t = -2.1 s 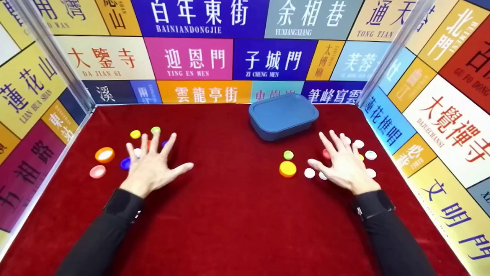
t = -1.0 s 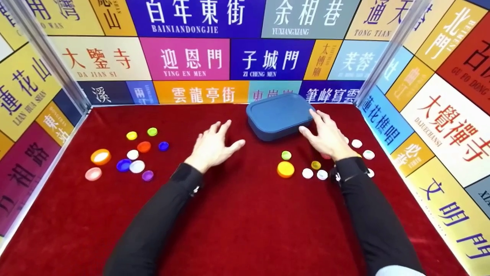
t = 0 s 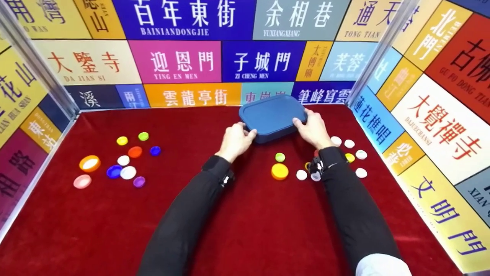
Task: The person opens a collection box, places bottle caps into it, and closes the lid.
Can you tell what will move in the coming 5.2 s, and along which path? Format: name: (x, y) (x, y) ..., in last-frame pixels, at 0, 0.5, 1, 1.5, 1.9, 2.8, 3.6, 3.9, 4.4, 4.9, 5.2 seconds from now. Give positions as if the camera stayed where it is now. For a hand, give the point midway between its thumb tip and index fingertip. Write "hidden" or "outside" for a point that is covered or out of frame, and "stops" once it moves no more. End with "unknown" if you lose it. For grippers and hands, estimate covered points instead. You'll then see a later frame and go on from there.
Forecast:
blue plastic box: (273, 125) (270, 126) (264, 130) (258, 133) (252, 136) (240, 143) (234, 149) (234, 152) (232, 159) (232, 168) (233, 173)
blue plastic lid: (273, 115) (270, 117) (263, 121) (257, 125) (251, 128) (240, 135) (234, 142) (234, 145) (232, 153) (232, 162) (233, 168)
left hand: (256, 125) (250, 127) (243, 131) (234, 132) (227, 136) (211, 142) (204, 144) (203, 148) (200, 155) (199, 163) (200, 168)
right hand: (305, 110) (306, 112) (299, 116) (295, 120) (289, 125) (278, 132) (274, 139) (274, 143) (274, 151) (275, 159) (276, 162)

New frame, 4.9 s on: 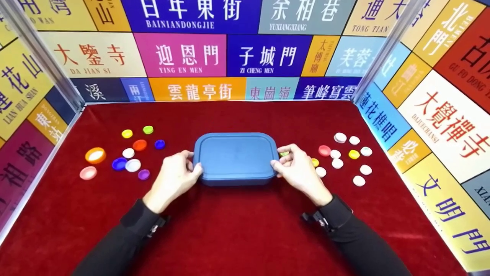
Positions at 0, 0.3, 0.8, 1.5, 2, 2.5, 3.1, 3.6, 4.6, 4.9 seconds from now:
blue plastic box: (236, 162) (237, 167) (240, 171) stops
blue plastic lid: (236, 156) (237, 162) (240, 166) (239, 166) (239, 166) (239, 166) (241, 167) (241, 166) (241, 158) (246, 156)
left hand: (203, 157) (204, 162) (206, 168) (208, 161) (211, 164) (213, 167) (217, 167) (218, 167) (213, 166) (213, 166)
right hand: (279, 154) (280, 157) (283, 160) (280, 157) (251, 183) (245, 189) (248, 185) (247, 185) (251, 168) (256, 165)

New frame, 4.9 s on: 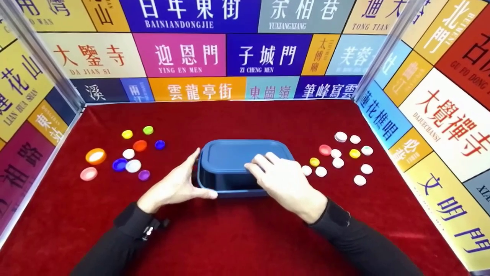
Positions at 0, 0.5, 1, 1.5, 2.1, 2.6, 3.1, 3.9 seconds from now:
blue plastic lid: (246, 156) (248, 151) (245, 141) (250, 123) (268, 104) (282, 103) (290, 112) (292, 120)
right hand: (256, 165) (263, 154) (269, 141) (277, 127) (291, 113) (299, 110) (308, 112) (312, 125)

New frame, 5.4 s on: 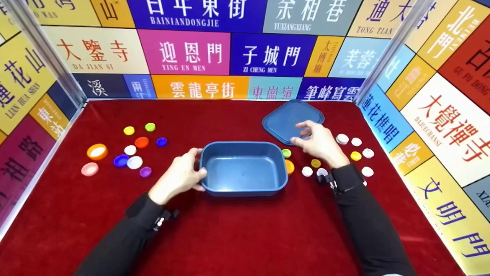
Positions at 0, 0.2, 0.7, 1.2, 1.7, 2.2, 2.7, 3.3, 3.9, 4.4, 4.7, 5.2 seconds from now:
large orange bottle cap: (289, 166) (289, 166) (289, 166) (289, 167) (291, 163) (294, 153) (286, 145) (265, 158) (260, 166) stops
right hand: (299, 130) (294, 139) (289, 160) (290, 166) (292, 161) (297, 150) (289, 144) (268, 155) (261, 164) (260, 161) (266, 153) (283, 138)

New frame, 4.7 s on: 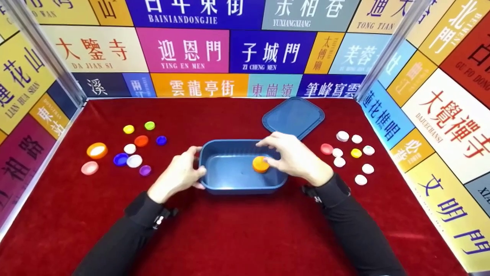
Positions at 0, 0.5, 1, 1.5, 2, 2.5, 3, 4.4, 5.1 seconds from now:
small green bottle cap: (285, 152) (285, 152) (285, 152) (285, 152) (286, 153) (288, 154) (290, 145) (261, 178) (262, 179)
right hand: (266, 151) (283, 136) (290, 140) (287, 147) (287, 152) (291, 153) (291, 143) (263, 174) (270, 157)

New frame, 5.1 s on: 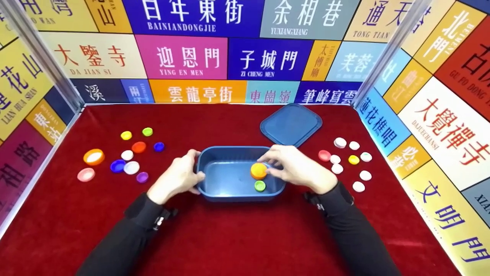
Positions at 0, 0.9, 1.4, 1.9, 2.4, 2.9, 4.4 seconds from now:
pinkish-red bottle cap: (324, 156) (324, 156) (324, 156) (324, 156) (323, 155) (319, 150) (257, 167)
right hand: (268, 164) (307, 140) (318, 145) (321, 151) (321, 152) (318, 147) (255, 169)

